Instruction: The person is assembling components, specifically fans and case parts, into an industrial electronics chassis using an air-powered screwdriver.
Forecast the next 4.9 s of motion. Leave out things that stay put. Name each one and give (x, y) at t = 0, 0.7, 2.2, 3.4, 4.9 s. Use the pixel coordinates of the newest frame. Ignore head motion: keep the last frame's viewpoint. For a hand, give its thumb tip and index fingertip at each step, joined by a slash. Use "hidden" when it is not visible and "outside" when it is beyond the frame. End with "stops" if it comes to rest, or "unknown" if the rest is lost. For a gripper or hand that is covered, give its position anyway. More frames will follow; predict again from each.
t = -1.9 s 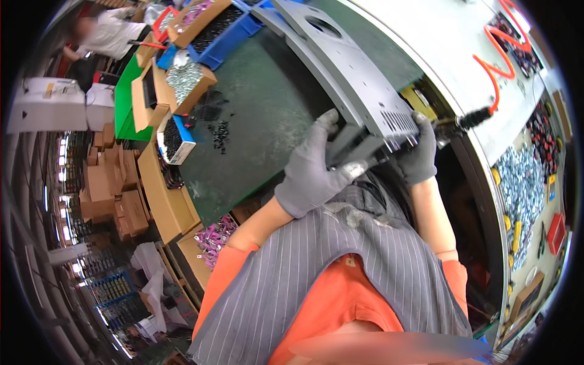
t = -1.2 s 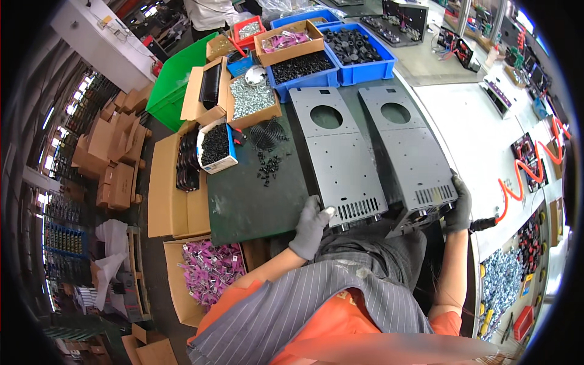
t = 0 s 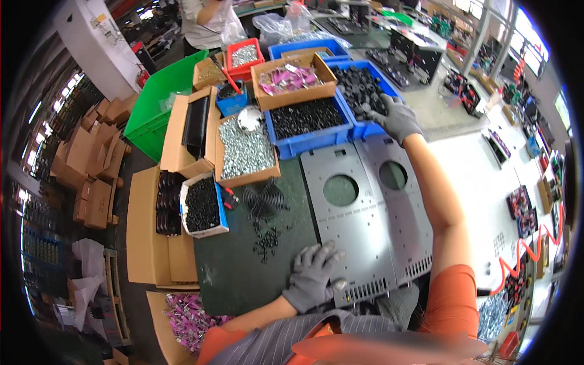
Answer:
left hand: (348, 283)/(343, 253) (356, 279)/(351, 253) (354, 283)/(350, 254) (365, 242)/(374, 225) (382, 201)/(380, 194)
right hand: (374, 113)/(387, 97) (365, 106)/(376, 90) (397, 129)/(390, 125) (400, 254)/(420, 223) (403, 210)/(400, 194)

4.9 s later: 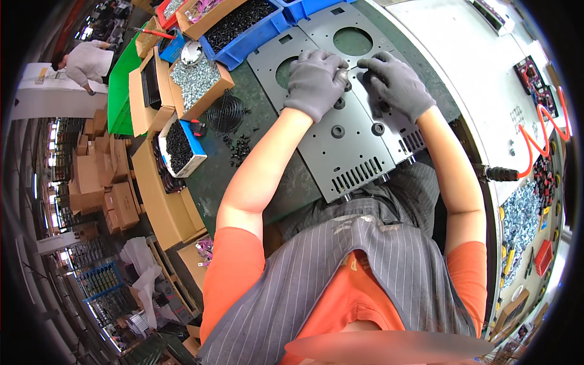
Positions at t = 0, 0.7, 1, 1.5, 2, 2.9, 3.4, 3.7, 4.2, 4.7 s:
pneumatic screwdriver with orange coiled hose: (480, 172) (480, 172) (480, 172) (480, 172) (480, 172) hidden hidden hidden hidden (454, 108)
handful of silver screws: hidden hidden hidden hidden hidden hidden hidden (194, 71) (190, 71) (315, 150)
left hand: (346, 72)/(343, 67) (368, 90)/(364, 77) (372, 103)/(368, 90) (388, 125)/(382, 113) (324, 159)/(325, 139) (219, 80)/(215, 75) (194, 66)/(197, 62) (184, 64)/(187, 61) (174, 63)/(175, 60) (311, 128)/(325, 121)
right hand: (377, 77)/(367, 61) (381, 72)/(378, 65) (387, 69)/(385, 62) (420, 74)/(413, 68) outside (476, 182)/(479, 169) (473, 176)/(476, 163) (470, 171)/(471, 164) (528, 156)/(524, 152) (454, 103)/(464, 59)

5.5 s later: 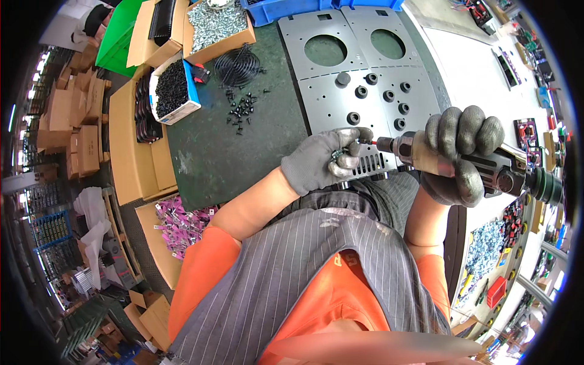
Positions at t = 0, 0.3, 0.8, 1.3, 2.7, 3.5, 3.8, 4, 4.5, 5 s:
pneumatic screwdriver with orange coiled hose: (461, 162) (470, 131) (456, 112) (392, 41) (442, 111) (471, 104) (463, 82) (444, 55) (399, 29) (409, 29)
round black rubber foot: (343, 79) (343, 79) (319, 76) (308, 88) stops
round black rubber foot: (371, 78) (371, 78) (371, 78) (371, 78) (371, 78) (371, 78) (359, 65) (363, 77) stops
handful of silver screws: (339, 155) (324, 120) hidden hidden (320, 136) hidden hidden hidden hidden (312, 111)
left hand: (350, 128)/(369, 135) (342, 96)/(355, 100) (328, 85)/(321, 74) (316, 95)/(313, 79) (324, 103)/(343, 120) (369, 77)/(366, 64) (361, 73)/(360, 62) (363, 84)/(365, 72) (363, 77)/(360, 68) (322, 85)/(335, 82)
right hand: (469, 169)/(486, 149) (487, 131)/(491, 102) (461, 106)/(465, 70) (375, 31)/(379, 4) (439, 111)/(453, 67) (484, 98)/(490, 78) (467, 69)/(473, 52) (437, 40)/(445, 26) (381, 25)/(384, 14) (400, 16)/(401, 3)

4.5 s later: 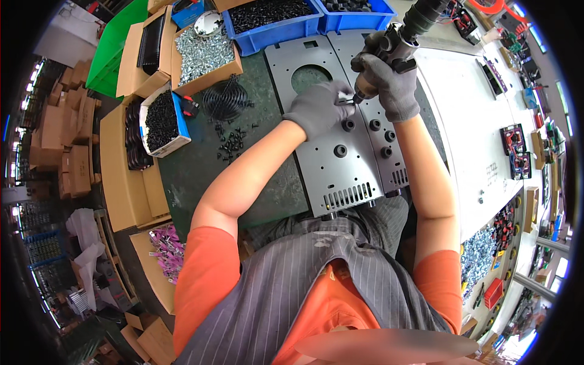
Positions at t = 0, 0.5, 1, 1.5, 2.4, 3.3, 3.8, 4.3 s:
pneumatic screwdriver with orange coiled hose: (386, 57) (396, 58) (455, 159) (467, 174) (434, 77) (397, 49) (463, 130) (475, 162)
round black rubber foot: (340, 151) (340, 137) (354, 132) stops
round black rubber foot: (375, 125) (375, 125) (375, 125) (375, 125) (367, 104) stops
handful of silver screws: hidden (301, 143) (335, 171) (344, 183) hidden hidden (322, 117) (344, 151)
left hand: (350, 106)/(347, 95) (311, 118)/(323, 113) (343, 140)/(363, 157) (357, 152)/(362, 177) (366, 107)/(365, 98) (348, 112)/(349, 98) (331, 98)/(343, 96) (356, 127)/(368, 127)
right hand: (369, 56)/(372, 43) (388, 45)/(389, 31) (463, 160)/(477, 124) (481, 178)/(489, 150) (424, 63)/(432, 51) (379, 49)/(382, 37) (459, 125)/(472, 100) (485, 165)/(500, 135)

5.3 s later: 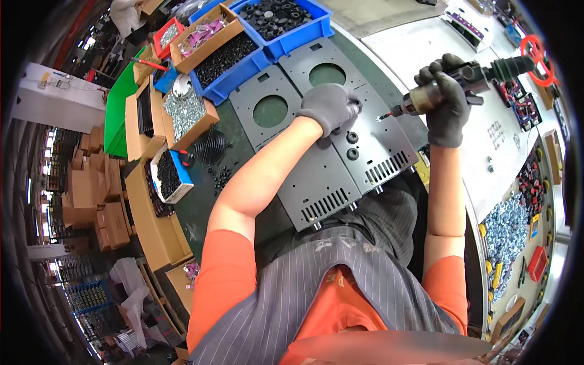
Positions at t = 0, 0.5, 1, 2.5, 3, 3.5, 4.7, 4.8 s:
pneumatic screwdriver with orange coiled hose: (443, 90) (395, 39) (392, 42) (453, 173) (491, 159) (460, 131) (448, 181) (447, 183)
round black rubber foot: (353, 103) (369, 88) stops
round black rubber foot: (352, 138) (352, 138) (352, 138) (352, 138) (376, 134) (413, 154) hidden hidden
left hand: (359, 113)/(355, 107) (372, 94)/(368, 88) (355, 70)/(358, 69) (350, 169)/(373, 172) (375, 139)/(372, 126) (412, 156)/(410, 148) (347, 168)/(365, 165) (349, 171)/(366, 168)
right hand: (445, 78)/(446, 57) (378, 35)/(383, 22) (376, 40)/(380, 30) (469, 179)/(474, 139) (500, 155)/(503, 123) (451, 121)/(458, 99) (460, 186)/(474, 144) (458, 189)/(473, 147)

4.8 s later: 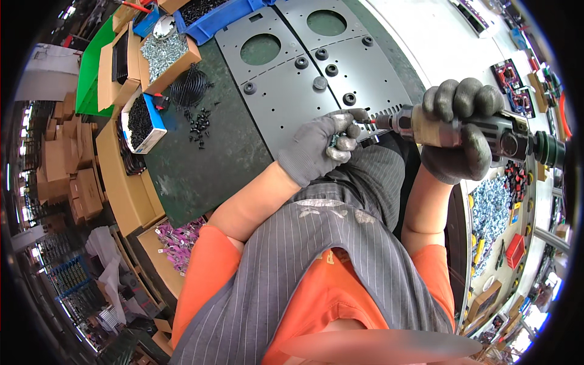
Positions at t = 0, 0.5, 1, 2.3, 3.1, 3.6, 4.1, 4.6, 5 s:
pneumatic screwdriver with orange coiled hose: (464, 130) (473, 123) (438, 115) (440, 128) (456, 132) (451, 135) (402, 122) (387, 108) (446, 121)
round black rubber foot: (320, 83) (320, 83) (320, 83) (320, 83) (320, 83) (332, 111) (343, 141) stops
round black rubber foot: (349, 99) (349, 99) (365, 129) stops
left hand: (345, 116)/(363, 115) (355, 107)/(348, 92) (365, 138)/(363, 123) (330, 110)/(339, 139) (343, 105)/(334, 100) (336, 118)/(331, 100) (351, 150)/(349, 133) (305, 100)/(318, 93) (314, 106)/(329, 112)
right hand: (475, 138)/(490, 99) (493, 124)/(495, 92) (430, 111)/(443, 80) (456, 147)/(468, 89) (469, 139)/(483, 98) (461, 136)/(472, 97) (384, 117)/(398, 85) (365, 114)/(366, 81) (471, 138)/(480, 81)

